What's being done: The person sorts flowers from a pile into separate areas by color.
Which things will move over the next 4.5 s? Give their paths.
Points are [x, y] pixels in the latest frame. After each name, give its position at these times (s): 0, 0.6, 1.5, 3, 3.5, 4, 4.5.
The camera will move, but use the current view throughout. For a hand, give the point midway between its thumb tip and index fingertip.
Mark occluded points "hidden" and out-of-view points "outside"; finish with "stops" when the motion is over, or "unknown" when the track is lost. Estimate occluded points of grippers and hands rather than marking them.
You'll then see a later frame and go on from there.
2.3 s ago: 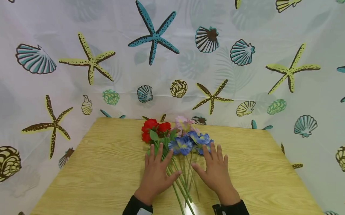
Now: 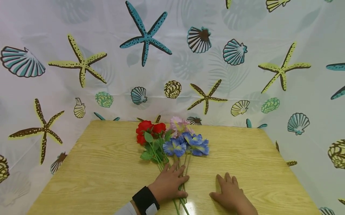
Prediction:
bunch of mixed artificial flowers: [170, 148] [158, 147] [134, 146] hidden [107, 143] stops
blue artificial flower: [197, 148] [185, 145] [160, 143] hidden [135, 139] [138, 139] [142, 142]
pink artificial flower: [178, 126] [168, 125] [146, 124] hidden [120, 121] stops
red artificial rose: [148, 135] [136, 135] [113, 134] hidden [86, 132] stops
red artificial rose: [159, 136] [149, 135] [127, 134] hidden [100, 132] stops
left hand: [189, 182] [176, 179] [149, 177] unknown

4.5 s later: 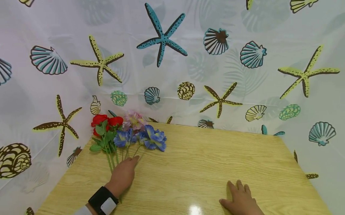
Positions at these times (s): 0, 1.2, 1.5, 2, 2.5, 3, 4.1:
blue artificial flower: [154, 142] [159, 129] [155, 126] [160, 122] [170, 123] [191, 128] [202, 135]
left hand: [139, 160] [149, 157] [155, 157] [164, 156] [174, 164] [187, 167] [195, 173]
right hand: [222, 187] [222, 186] [222, 187] [223, 172] [207, 156] [196, 152] [196, 152]

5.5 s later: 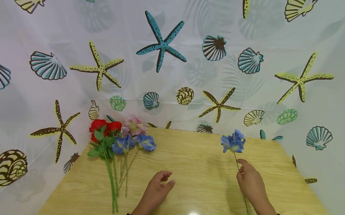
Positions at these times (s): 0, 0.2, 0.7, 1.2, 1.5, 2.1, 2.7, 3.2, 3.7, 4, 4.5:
blue artificial flower: [233, 146] [239, 148] [265, 147] [282, 152] [283, 155] [284, 162] [279, 162] stops
pink artificial flower: [133, 126] [133, 126] [133, 126] [133, 126] [133, 126] [133, 126] [134, 126] [134, 126] [134, 125] [137, 123] [147, 121]
left hand: [175, 173] [171, 172] [152, 169] [134, 165] [132, 165] [124, 166] [122, 171] [122, 167] [124, 167] [127, 166] [129, 166]
right hand: [236, 163] [242, 164] [267, 163] [282, 167] [282, 169] [283, 175] [282, 175] [279, 170] [276, 169] [275, 169] [273, 167]

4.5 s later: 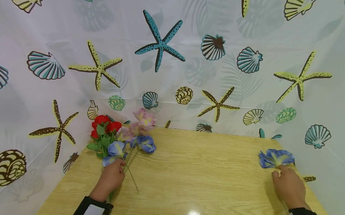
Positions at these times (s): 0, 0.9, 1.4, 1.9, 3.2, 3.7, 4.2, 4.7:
pink artificial flower: [144, 122] [160, 113] [177, 114] [187, 112] [196, 122] [201, 123] [204, 129] [219, 134]
left hand: [127, 166] [141, 163] [158, 168] [168, 171] [182, 181] [184, 175] [170, 173] [151, 168]
right hand: [272, 167] [254, 156] [228, 147] [214, 142] [190, 143] [194, 145] [204, 148] [223, 150]

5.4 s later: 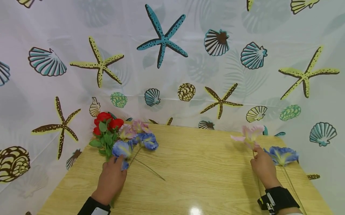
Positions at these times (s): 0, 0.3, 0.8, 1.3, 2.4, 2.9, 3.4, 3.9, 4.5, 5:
pink artificial flower: [250, 140] [249, 143] stops
red artificial rose: [103, 127] [103, 127] [103, 127] [104, 128] [102, 132] [104, 131] [114, 128] [144, 125] [167, 122] [183, 126]
left hand: [128, 160] [118, 164] [113, 168] [108, 170] [108, 169] [111, 167] [118, 162] [141, 161] [165, 165] [180, 172]
right hand: [250, 152] [251, 155] [250, 160] [249, 157] [253, 156] [252, 157] [248, 156] [238, 154] [209, 151] [190, 153]

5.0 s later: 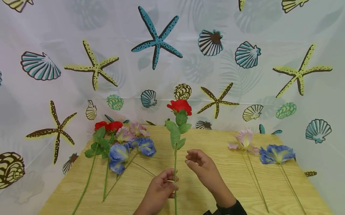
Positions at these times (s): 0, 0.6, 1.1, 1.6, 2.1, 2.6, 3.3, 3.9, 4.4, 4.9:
red artificial rose: [178, 127] [188, 126] [190, 126] [204, 129] [213, 140] [219, 147] stops
red artificial rose: [113, 136] [113, 136] [113, 136] [113, 136] [113, 136] [113, 136] [113, 136] [112, 136] [111, 130] [111, 120]
left hand: [177, 172] [186, 179] [186, 176] [167, 166] [145, 164] [125, 167] [113, 174] [110, 176] [108, 175] [113, 168]
right hand: [187, 154] [184, 155] [188, 155] [203, 154] [216, 158] [223, 161] [224, 158] [227, 158] [226, 157] [224, 154]

